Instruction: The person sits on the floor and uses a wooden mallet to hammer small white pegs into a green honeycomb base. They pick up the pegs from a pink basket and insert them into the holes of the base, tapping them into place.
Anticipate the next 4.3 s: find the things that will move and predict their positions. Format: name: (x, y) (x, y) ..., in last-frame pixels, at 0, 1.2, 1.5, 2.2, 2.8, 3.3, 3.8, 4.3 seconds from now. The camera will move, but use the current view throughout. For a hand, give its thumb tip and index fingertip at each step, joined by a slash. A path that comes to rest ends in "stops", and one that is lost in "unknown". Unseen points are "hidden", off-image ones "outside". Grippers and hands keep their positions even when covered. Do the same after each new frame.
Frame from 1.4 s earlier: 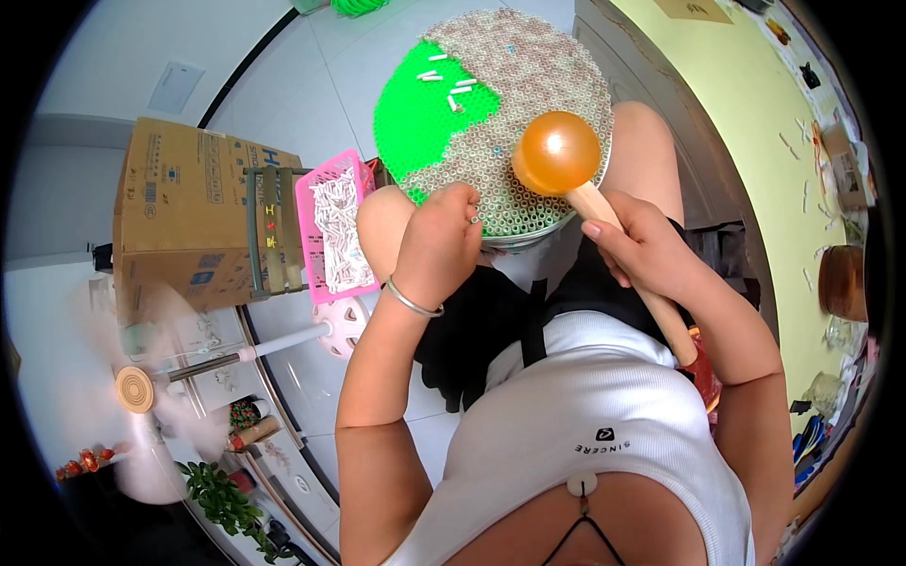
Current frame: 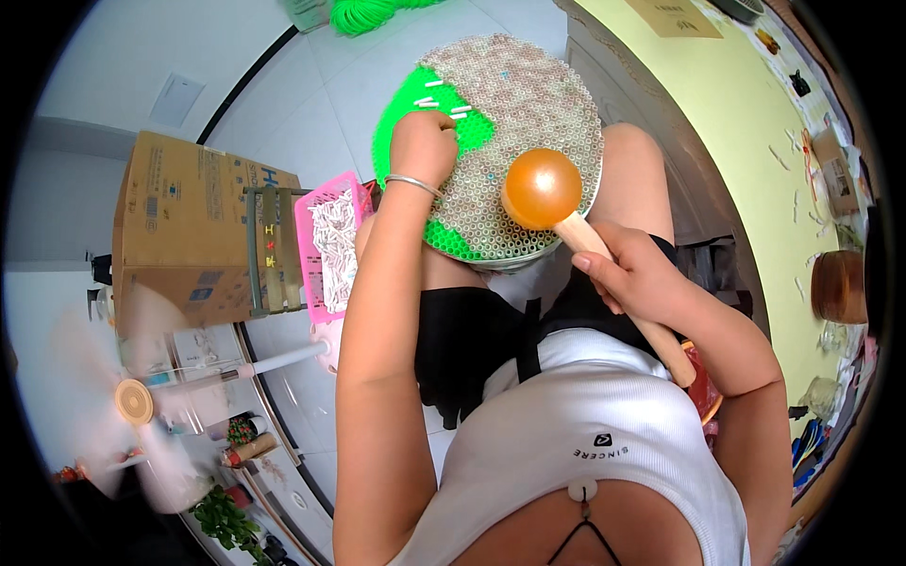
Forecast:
wooden mallet with orange head: (565, 221) (530, 220) (494, 212) (553, 185) (534, 200) (537, 191) (428, 218) (473, 194)
small white peg: (459, 116) (459, 116) (459, 116) (466, 107) (391, 177) (427, 213) hidden hidden
left hand: (453, 134)/(450, 124) (441, 219)/(439, 214) (419, 222)/(420, 212) (459, 111)/(459, 100) (400, 182)/(398, 173) (429, 216)/(424, 209) (370, 226)/(371, 220) (414, 211)/(410, 202)
right hand: (574, 255)/(582, 265) (543, 256)/(558, 264) (506, 256)/(530, 261) (556, 221)/(574, 238) (542, 232)/(558, 245) (541, 226)/(559, 241) (443, 252)/(476, 245) (481, 230)/(503, 240)

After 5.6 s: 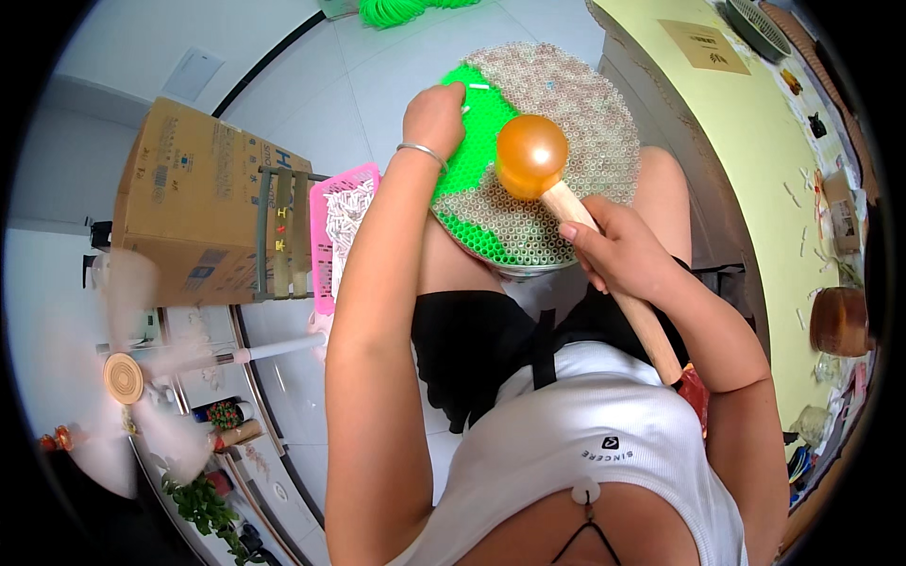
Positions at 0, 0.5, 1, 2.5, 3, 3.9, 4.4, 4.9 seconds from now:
wooden mallet with orange head: (553, 192) (531, 196) (482, 203) (525, 173) (588, 185) (543, 218) (539, 189) (608, 174)
small white peg: (466, 109) (428, 214) hidden hidden hidden hidden hidden hidden
left hand: (459, 108)/(457, 104) (433, 215)/(427, 207) (415, 217)/(412, 205) (368, 195)/(363, 185) (469, 91)/(469, 84) (463, 221)/(459, 218) (350, 267)/(342, 262) (392, 266)/(355, 242)
right hand: (560, 228)/(573, 242) (536, 230)/(552, 244) (493, 243)/(512, 249) (531, 209)/(546, 225) (592, 213)/(602, 233) (553, 256)/(568, 266) (546, 223)/(558, 231) (606, 196)/(606, 211)

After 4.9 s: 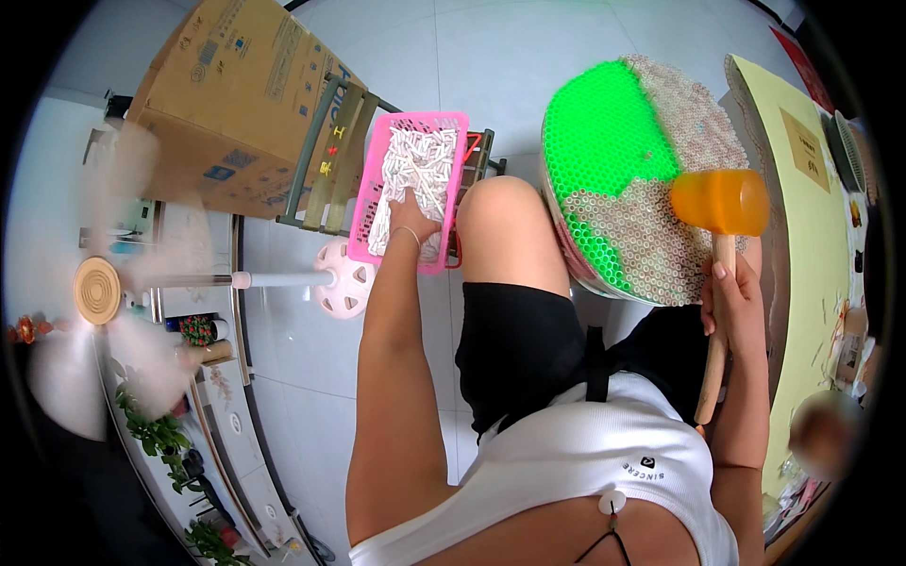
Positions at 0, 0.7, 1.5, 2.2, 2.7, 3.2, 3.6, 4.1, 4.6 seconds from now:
wooden mallet with orange head: (723, 238) (718, 230) (714, 228) (716, 230) (717, 228) (715, 228) (682, 251) (660, 288) (699, 249)
small white peg: hidden hidden hidden hidden hidden (582, 177) (582, 177) (585, 196) (588, 216)
left hand: (440, 227)/(406, 189) (414, 220)/(407, 212) (600, 132)/(594, 123) (611, 163)/(624, 152) (623, 153)/(626, 146) (583, 229)/(588, 224) (590, 235)/(597, 229) (547, 181)/(558, 165) (578, 221)/(587, 210)
right hand: (717, 258)/(706, 268) (712, 252)/(701, 264) (709, 250)/(699, 268) (710, 249)/(698, 267) (711, 249)/(697, 265) (707, 250)/(697, 267) (678, 289)/(672, 297) (652, 312)/(660, 300) (693, 285)/(689, 299)

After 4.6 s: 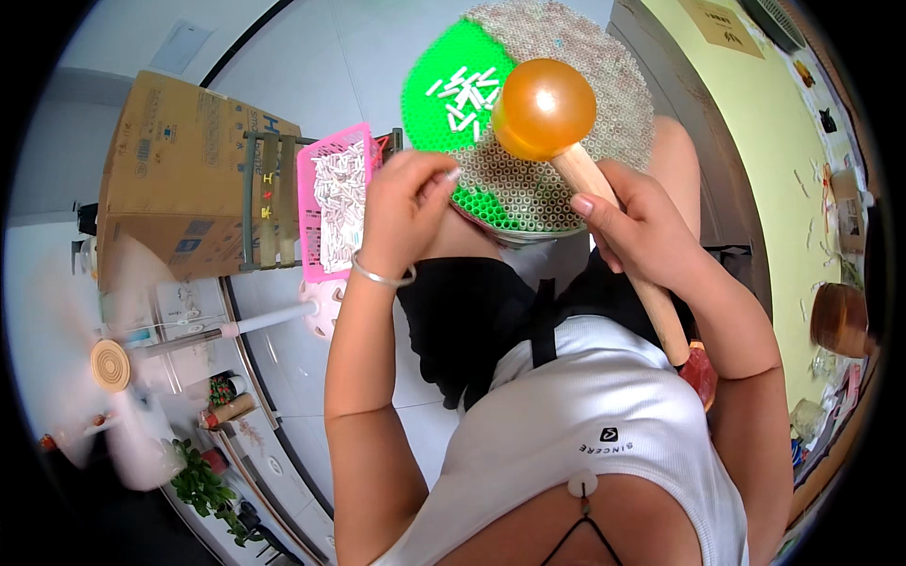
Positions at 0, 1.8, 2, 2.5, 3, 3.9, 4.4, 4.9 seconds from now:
wooden mallet with orange head: (569, 158) (581, 177) (579, 176) (575, 188) (507, 219) (592, 198) (531, 226) (587, 189)
small white peg: hidden (455, 144) (481, 194) hidden hidden hidden hidden hidden
left hand: (449, 182)/(452, 169) (449, 159)/(446, 150) (478, 197)/(474, 190) (480, 192)/(484, 187) (430, 134)/(428, 124) (489, 205)/(488, 199) (432, 143)/(428, 132) (455, 143)/(450, 135)
right hand: (572, 197)/(585, 215) (585, 216)/(597, 230) (584, 217)/(595, 231) (579, 229)/(588, 239) (532, 264)/(556, 247) (598, 239)/(605, 246) (544, 270)/(559, 246) (595, 230)/(600, 238)

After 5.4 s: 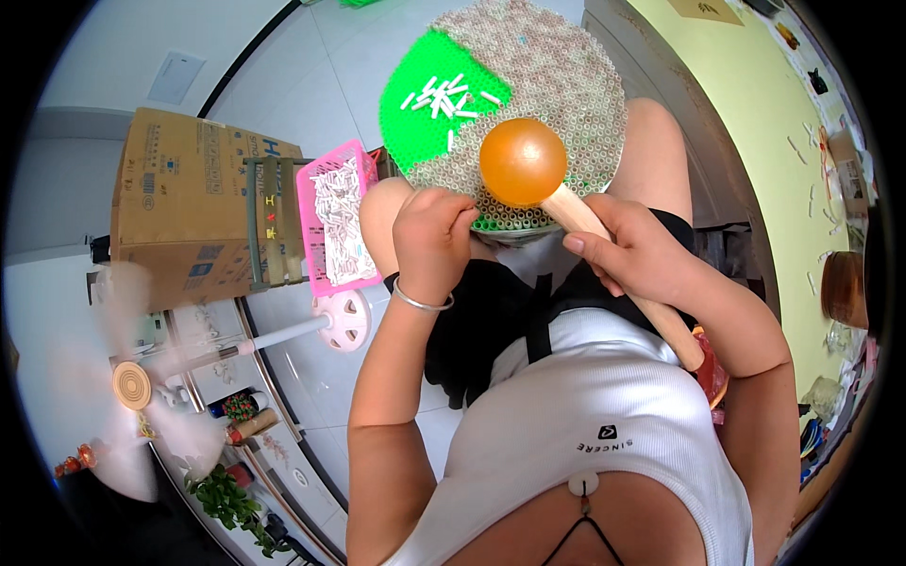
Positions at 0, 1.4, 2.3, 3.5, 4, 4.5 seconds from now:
wooden mallet with orange head: (555, 200) (577, 180) (577, 183) (581, 184) (586, 184) (578, 193)
left hand: (472, 211)/(470, 203) (446, 143)/(443, 133) (474, 217)/(471, 210) (469, 113)/(473, 105) (461, 193)/(458, 178) (492, 224)/(489, 212)
right hand: (564, 240)/(573, 242) (584, 214)/(596, 232) (581, 219)/(595, 233) (588, 218)/(604, 235) (592, 213)/(603, 232) (584, 231)/(598, 241)

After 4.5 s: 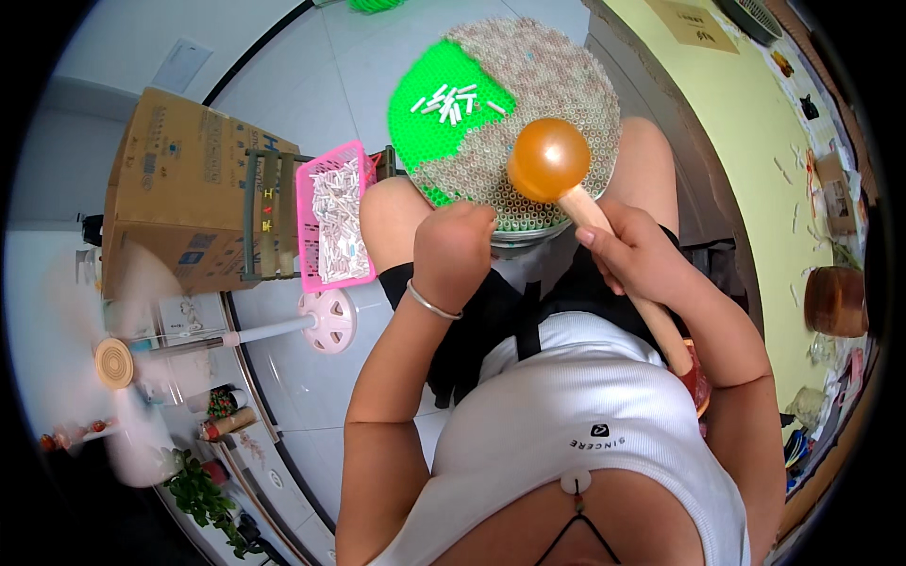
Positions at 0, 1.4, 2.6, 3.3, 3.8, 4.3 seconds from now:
wooden mallet with orange head: (572, 198) (560, 227) (564, 208) (523, 228) (560, 211) (567, 211)
small white peg: hidden hidden hidden hidden (468, 107) (448, 165)
left hand: (488, 225)/(486, 214) (480, 223)/(480, 217) (455, 204)/(451, 193) (432, 207)/(434, 196) (462, 107)/(463, 98) (440, 167)/(439, 164)
right hand: (577, 233)/(589, 244) (562, 261)/(575, 270) (569, 244)/(583, 255) (526, 271)/(549, 255) (565, 249)/(580, 256) (573, 247)/(587, 255)

